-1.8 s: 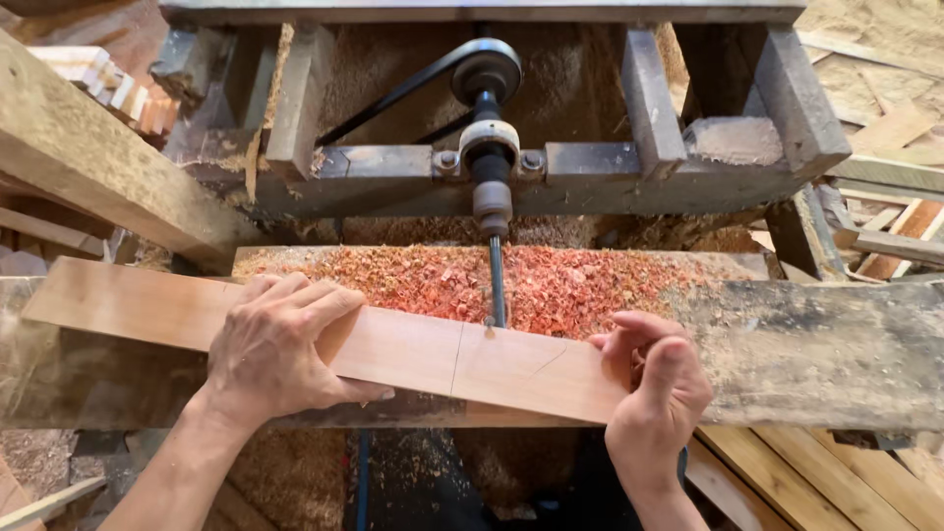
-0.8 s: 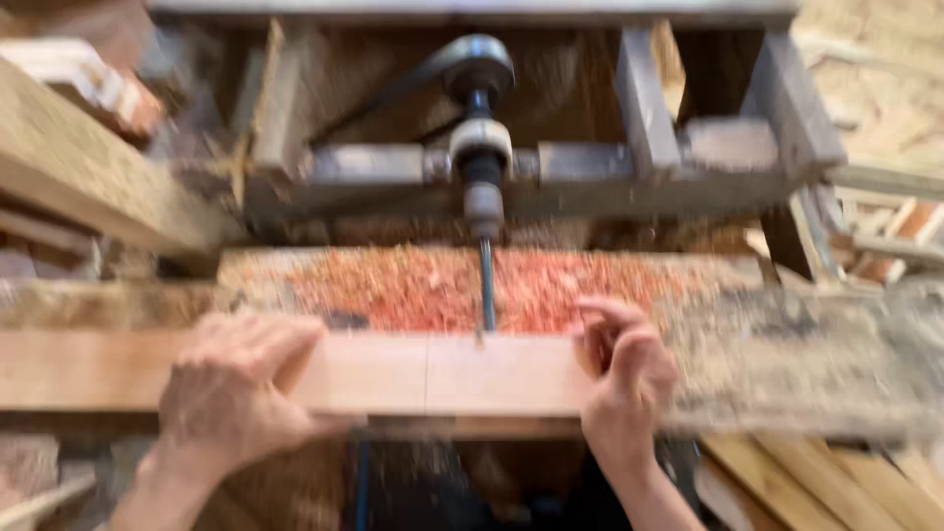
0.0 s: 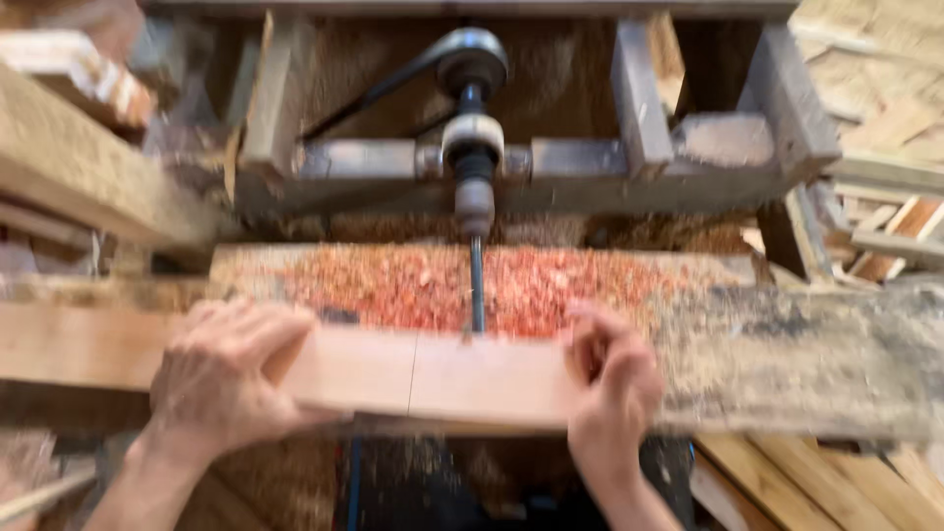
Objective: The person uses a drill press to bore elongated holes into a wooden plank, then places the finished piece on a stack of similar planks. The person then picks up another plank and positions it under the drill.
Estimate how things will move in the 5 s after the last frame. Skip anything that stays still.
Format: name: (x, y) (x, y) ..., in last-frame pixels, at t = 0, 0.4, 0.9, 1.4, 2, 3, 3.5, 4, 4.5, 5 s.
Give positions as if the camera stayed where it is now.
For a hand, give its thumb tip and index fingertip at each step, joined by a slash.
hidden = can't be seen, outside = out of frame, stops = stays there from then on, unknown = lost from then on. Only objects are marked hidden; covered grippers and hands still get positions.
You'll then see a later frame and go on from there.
pinkish wooden plank with slots: (273, 363) (276, 364) (291, 385) (297, 371) (304, 360) (310, 367) (299, 418) (308, 380) (347, 390) (325, 393)
left hand: (349, 407)/(304, 326) (341, 421)/(311, 328) (330, 417)/(308, 345) (339, 434)/(313, 340) (341, 415)/(315, 330) (343, 425)/(308, 337) (346, 458)/(296, 385) (363, 430)/(319, 344) (404, 436)/(356, 355) (402, 426)/(354, 353)
right hand: (635, 352)/(571, 316) (654, 421)/(583, 363) (563, 458)/(574, 424) (655, 431)/(570, 380) (650, 415)/(564, 377) (636, 357)/(566, 339) (628, 329)/(562, 317) (653, 382)/(584, 359) (719, 372)/(632, 349) (714, 374)/(630, 340)

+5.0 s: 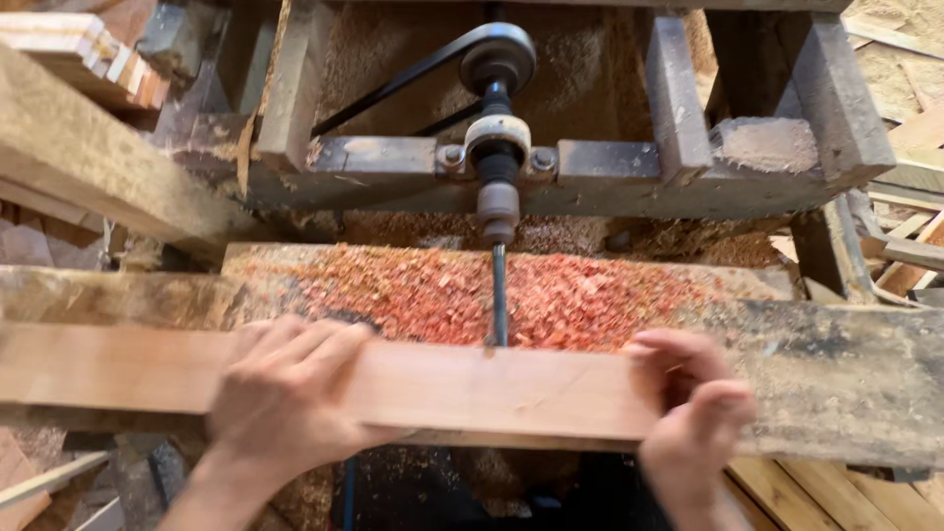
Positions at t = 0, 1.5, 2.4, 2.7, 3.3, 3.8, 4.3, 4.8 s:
pinkish wooden plank with slots: (332, 383) (326, 399) (302, 453) (284, 452) (273, 444) (276, 446) (262, 447) (264, 448)
left hand: (410, 421)/(363, 342) (430, 462)/(369, 372) (375, 465)/(308, 402) (372, 469)/(307, 401) (369, 469)/(308, 401) (370, 472)/(307, 407) (369, 467)/(309, 406) (353, 470)/(291, 389)
right hand: (751, 385)/(655, 343) (690, 354)/(655, 340) (577, 505)/(613, 467) (529, 510)/(525, 473) (550, 463)/(552, 465) (593, 444)/(581, 440) (534, 471)/(542, 467) (497, 474)/(517, 430)

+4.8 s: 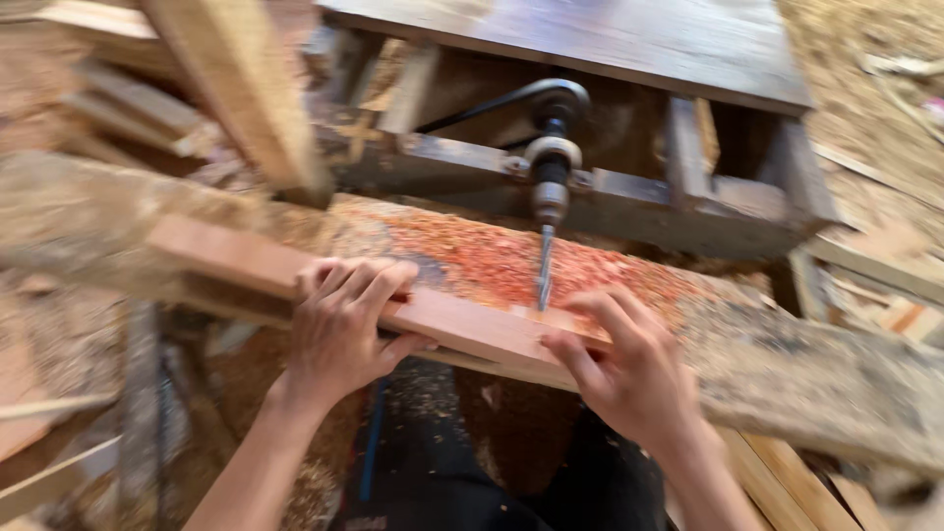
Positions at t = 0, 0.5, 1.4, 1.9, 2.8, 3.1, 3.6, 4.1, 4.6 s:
pinkish wooden plank with slots: (391, 302) (445, 335) (570, 374) (626, 362) (635, 343) (637, 352) (635, 350) (639, 330) (638, 326)
left hand: (439, 342)/(405, 277) (360, 322)/(317, 273) (466, 370)/(430, 328) (457, 340)/(412, 305) (392, 264)/(389, 282) (387, 268)/(384, 287) (385, 257)/(389, 271) (397, 242)/(401, 260) (397, 235)/(399, 249)
right hand: (557, 337)/(572, 313) (608, 393)/(626, 355) (591, 385)/(616, 359) (636, 385)/(658, 353) (657, 385)/(679, 350) (686, 407)/(680, 377) (663, 396)/(677, 369) (624, 366)/(679, 343) (629, 364)/(682, 344)

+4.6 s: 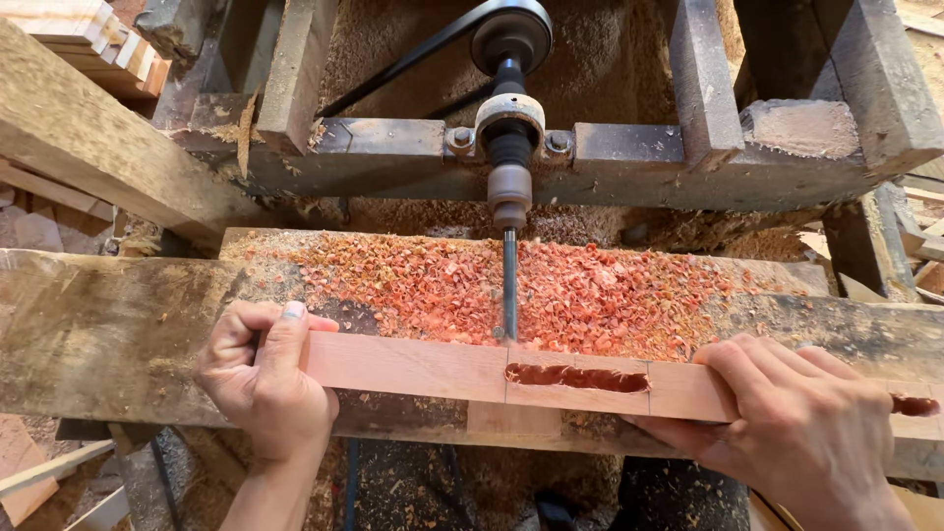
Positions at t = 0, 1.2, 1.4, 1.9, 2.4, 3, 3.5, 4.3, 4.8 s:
pinkish wooden plank with slots: (652, 389) (650, 382) (649, 378) (656, 425) (629, 443) (539, 428) (536, 409) (538, 384) (536, 365)
left hand: (291, 306)/(293, 329) (288, 303)/(292, 337) (291, 305)/(301, 334) (288, 326)/(286, 368) (227, 418)/(238, 439) (144, 407)/(155, 439) (168, 367)/(174, 388) (181, 317)/(188, 346) (178, 314)/(187, 340)
right hand: (647, 416)/(721, 386) (633, 386)/(717, 370) (637, 399)/(709, 358) (663, 436)/(724, 402) (678, 452)/(717, 410) (607, 449)/(657, 389) (612, 415)/(648, 374) (585, 404)/(655, 374) (592, 385)/(656, 365)

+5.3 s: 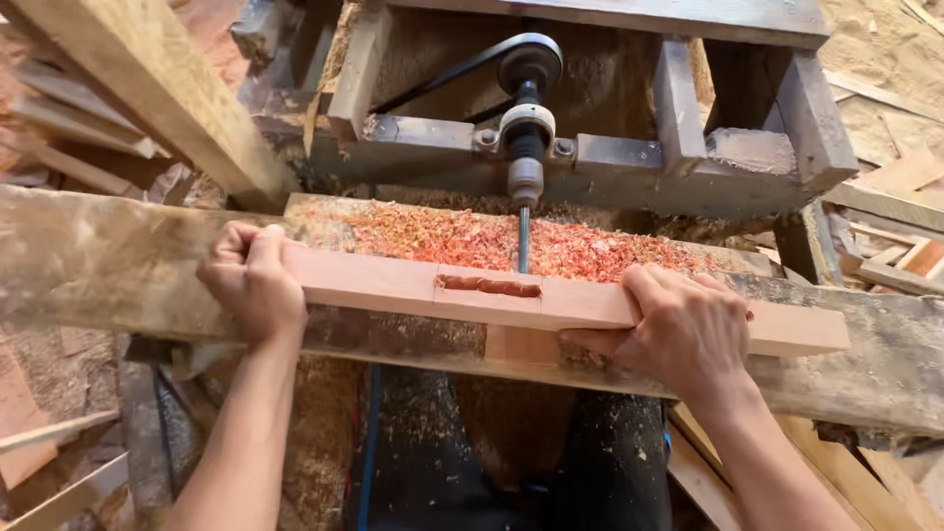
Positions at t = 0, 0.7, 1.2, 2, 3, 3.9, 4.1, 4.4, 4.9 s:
pinkish wooden plank with slots: (546, 302) (546, 301) (552, 329) (569, 359) (536, 332) (542, 308) (543, 321) (539, 344) (538, 336)
left hand: (268, 230)/(271, 257) (268, 225)/(276, 246) (266, 257)/(277, 285) (234, 343)/(278, 346) (242, 273)/(259, 286) (265, 236)/(261, 247) (267, 244)/(277, 263) (250, 283)/(255, 301) (251, 267)/(264, 277)
right hand: (558, 338)/(632, 310) (563, 341)/(633, 313) (572, 369)/(636, 336) (640, 371)/(648, 345) (577, 361)/(623, 323) (579, 352)/(636, 332) (573, 347)/(632, 316) (602, 362)/(632, 338) (574, 360)/(625, 336)

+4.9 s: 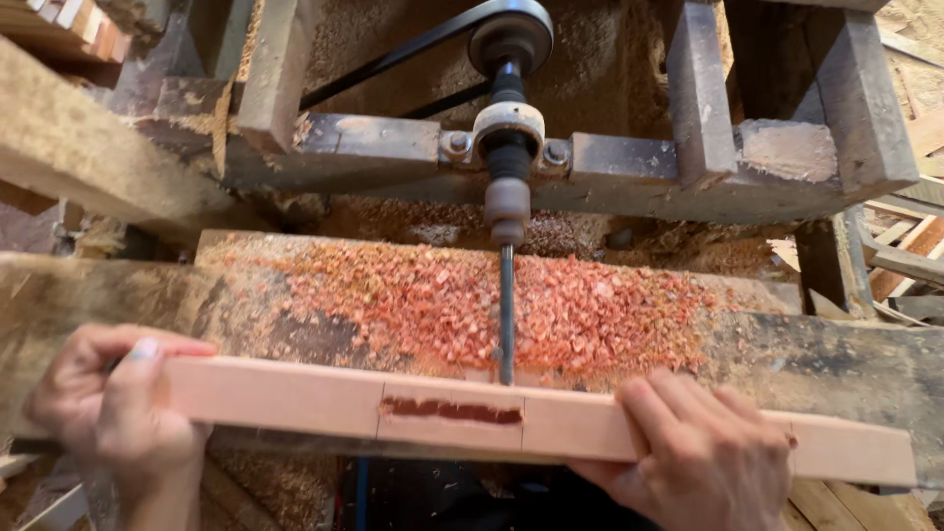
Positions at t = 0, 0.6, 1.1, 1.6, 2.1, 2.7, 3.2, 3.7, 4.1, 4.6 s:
pinkish wooden plank with slots: (524, 422) (516, 408) (525, 403) (526, 453) (519, 416) (517, 413) (524, 391) (530, 451) (524, 419) (514, 414)
left hand: (138, 356)/(160, 364) (135, 335)/(164, 361) (151, 330)/(161, 342) (122, 397)/(151, 410) (144, 341)/(165, 364) (139, 335)/(160, 350) (139, 318)/(158, 334) (123, 410)/(132, 426) (145, 362)/(160, 381) (139, 341)/(159, 361)
right hand: (568, 441)/(629, 408) (550, 449)/(627, 409) (554, 451)/(649, 416) (582, 454)/(637, 444) (548, 450)/(624, 406) (550, 445)/(621, 407) (554, 418)/(626, 380) (609, 449)/(647, 434) (569, 440)/(630, 406) (550, 442)/(617, 389)

